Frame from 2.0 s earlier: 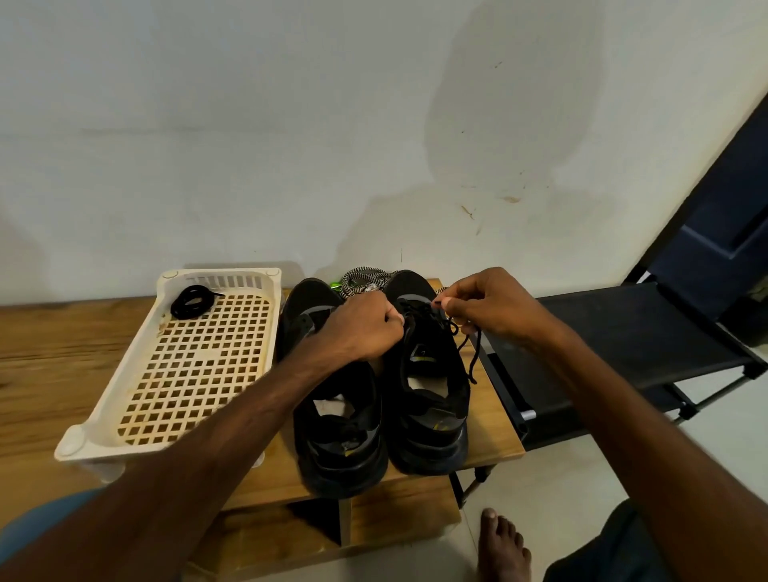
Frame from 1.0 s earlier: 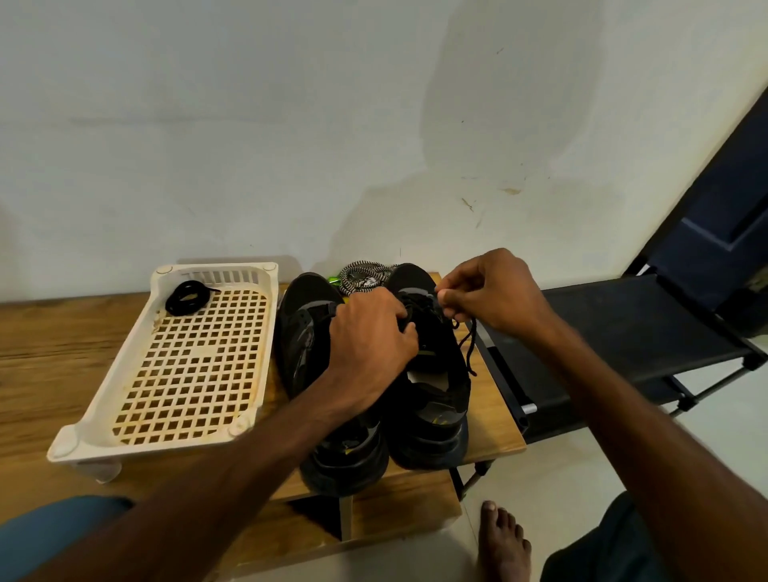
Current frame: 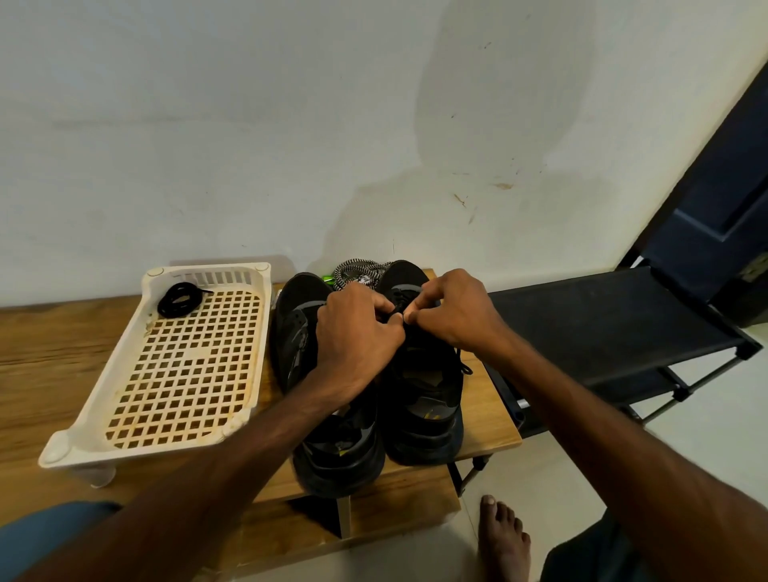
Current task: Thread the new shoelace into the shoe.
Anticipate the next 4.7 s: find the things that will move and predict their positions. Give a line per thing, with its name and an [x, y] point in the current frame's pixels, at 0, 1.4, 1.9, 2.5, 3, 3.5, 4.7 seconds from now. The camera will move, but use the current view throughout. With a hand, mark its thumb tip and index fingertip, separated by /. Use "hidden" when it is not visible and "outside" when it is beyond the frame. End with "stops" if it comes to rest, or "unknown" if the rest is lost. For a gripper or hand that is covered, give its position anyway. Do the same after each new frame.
black shoelace: [409, 319] [405, 314] [403, 316] [430, 295] [380, 278] [404, 304] [401, 232]
left hand: [405, 311]/[398, 301] [399, 313]/[395, 311] [389, 309]/[396, 314] [382, 283]/[387, 294] [360, 224]/[366, 233] [390, 288]/[379, 297] [379, 208]/[379, 208]
right hand: [411, 313]/[409, 315] [407, 311]/[406, 313] [404, 321]/[405, 313] [448, 269]/[441, 274] [431, 287]/[429, 281] [432, 330]/[440, 303] [423, 245]/[399, 272]

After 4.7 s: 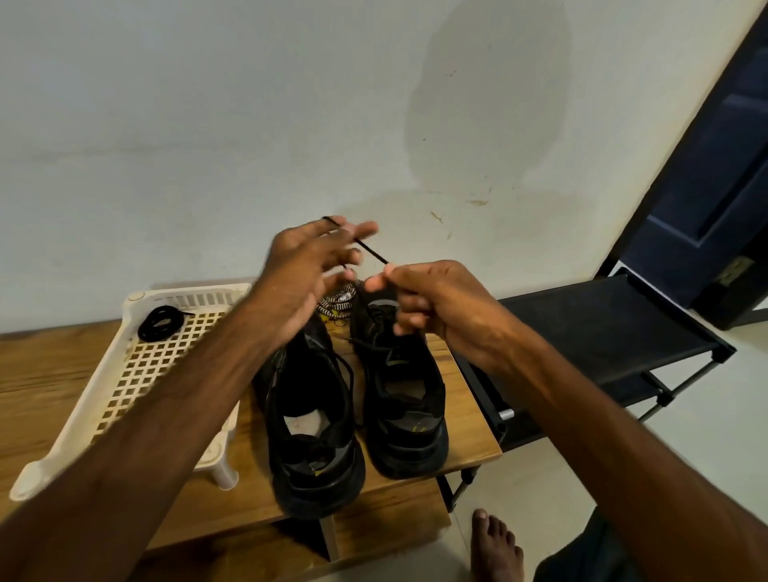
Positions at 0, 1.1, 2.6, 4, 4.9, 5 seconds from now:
black shoelace: [372, 253] [393, 308] [402, 328] stops
left hand: [351, 231]/[352, 231] [377, 294]/[387, 298] [399, 332]/[400, 328] [400, 334]/[397, 323] [404, 334]/[403, 329] [400, 334]/[396, 327]
right hand: [393, 266]/[372, 292] [422, 298]/[417, 298] [409, 326]/[414, 324] stops

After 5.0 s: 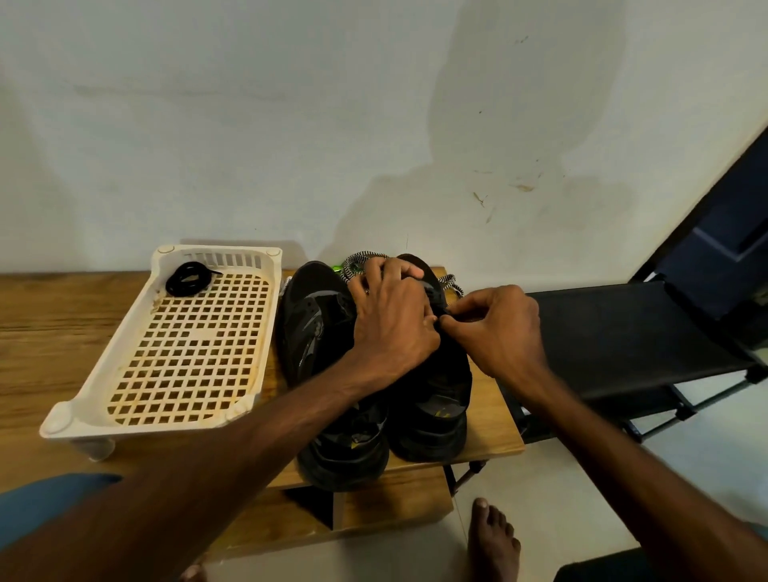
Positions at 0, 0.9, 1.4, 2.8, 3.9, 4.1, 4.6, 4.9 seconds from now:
black shoelace: [438, 312] [431, 308] [434, 308] [455, 294] [470, 304] [473, 325] [461, 327] [460, 330]
left hand: [435, 316]/[431, 309] [426, 322]/[431, 317] [428, 319]/[429, 306] [421, 267]/[417, 267] [430, 316]/[418, 300] [428, 313]/[412, 310] [422, 317]/[408, 317] [415, 319]/[408, 314]
right hand: [441, 314]/[448, 307] [439, 334]/[439, 315] [444, 322]/[447, 309] [484, 255]/[476, 277] [468, 280]/[464, 303] [483, 241]/[469, 278] [452, 285]/[433, 298] [436, 295]/[431, 292]

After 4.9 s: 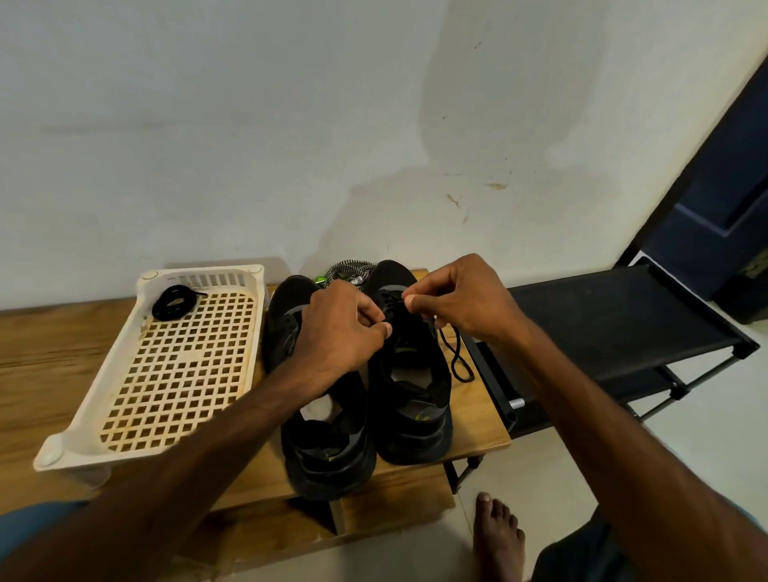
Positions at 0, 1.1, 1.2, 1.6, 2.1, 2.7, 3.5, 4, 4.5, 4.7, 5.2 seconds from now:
black shoelace: [437, 332] [391, 320] [390, 319] [387, 321] [352, 288] [381, 299] [395, 317] [392, 286] [399, 251] [392, 259] [403, 303]
left hand: [393, 326]/[386, 320] [390, 323]/[385, 309] [392, 324]/[385, 314] [375, 324]/[380, 321] [304, 259]/[320, 265] [362, 254]/[370, 266] [375, 321]/[384, 314] [384, 240]/[404, 254] [374, 233]/[375, 235] [344, 240]/[349, 252] [374, 248]/[363, 264]
right hand: [411, 300]/[406, 298] [393, 326]/[392, 326] [392, 325]/[393, 325] [390, 325]/[392, 326] [403, 317]/[406, 322] [413, 336]/[412, 310] [416, 335]/[417, 306] [412, 284]/[408, 288] [414, 251]/[406, 280] [429, 266]/[411, 285] [433, 291]/[441, 308]

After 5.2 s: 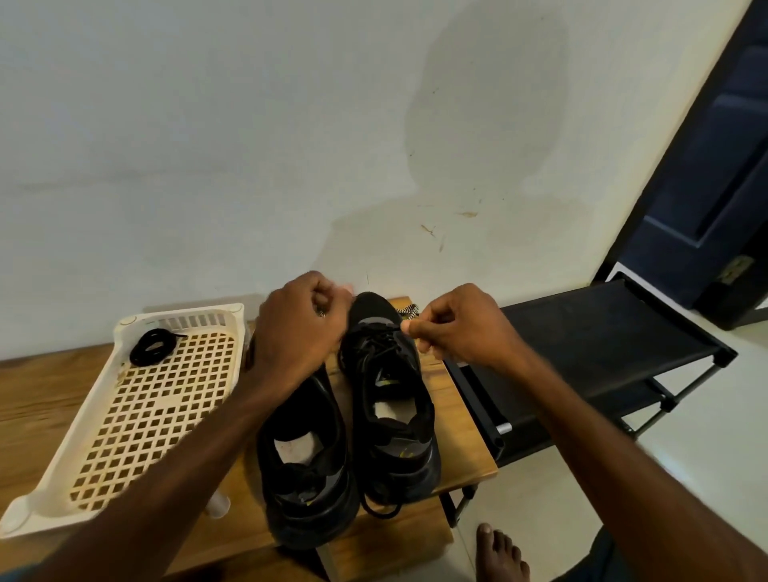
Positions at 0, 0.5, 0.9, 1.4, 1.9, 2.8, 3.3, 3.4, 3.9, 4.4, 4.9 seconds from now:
black shoelace: [379, 336] [393, 322] [396, 327] [389, 340] [389, 352] [396, 351] [400, 349] [399, 348] [402, 333] [425, 338] [415, 320]
black sneaker: [390, 400] [390, 400] [390, 400] [390, 400] [390, 400] [390, 400] [390, 400] [390, 400] [411, 380] [388, 395] [395, 396]
left hand: [348, 283]/[339, 300] [381, 311]/[390, 309] [385, 318]/[389, 305] [385, 323]/[383, 323] [385, 361]/[389, 357] [391, 359]/[392, 357] [392, 358]/[396, 352] [392, 354]/[392, 346] [388, 364]/[390, 353] [364, 363]/[381, 348] [364, 323]/[370, 320]
right hand: [408, 322]/[417, 338] [410, 311]/[417, 318] [412, 319]/[414, 325] [397, 356]/[409, 355] [397, 355]/[401, 349] [399, 354]/[401, 346] [409, 348]/[406, 348] [408, 348]/[406, 348] [423, 314]/[411, 320] [470, 276]/[459, 278] [426, 289]/[417, 316]

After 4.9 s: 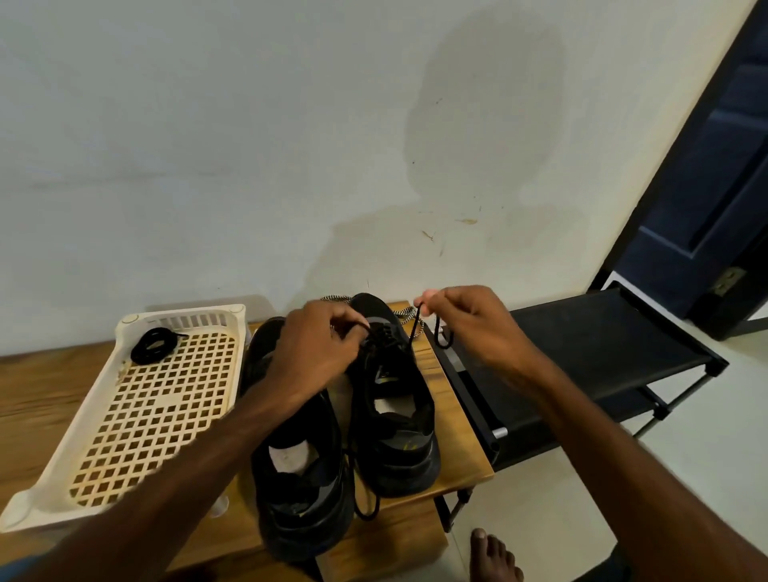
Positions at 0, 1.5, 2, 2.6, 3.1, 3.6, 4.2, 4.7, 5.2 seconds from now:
black shoelace: [415, 324] [409, 328] [396, 278] [421, 298] [439, 353] [396, 348] [404, 344] [407, 344] [418, 345]
left hand: [365, 326]/[371, 322] [369, 321]/[349, 360] [397, 244]/[423, 249] [395, 250]/[420, 262] [383, 327]/[395, 313] [388, 343]/[391, 340] [390, 325]/[402, 311] [390, 318]/[384, 332] [394, 334]/[399, 324]
right hand: [427, 293]/[418, 320] [409, 307]/[405, 309] [405, 266]/[378, 255] [424, 278]/[393, 271] [448, 278]/[437, 299] [399, 367]/[409, 355] [412, 348]/[415, 347] [410, 331]/[408, 337] [403, 323]/[402, 334]

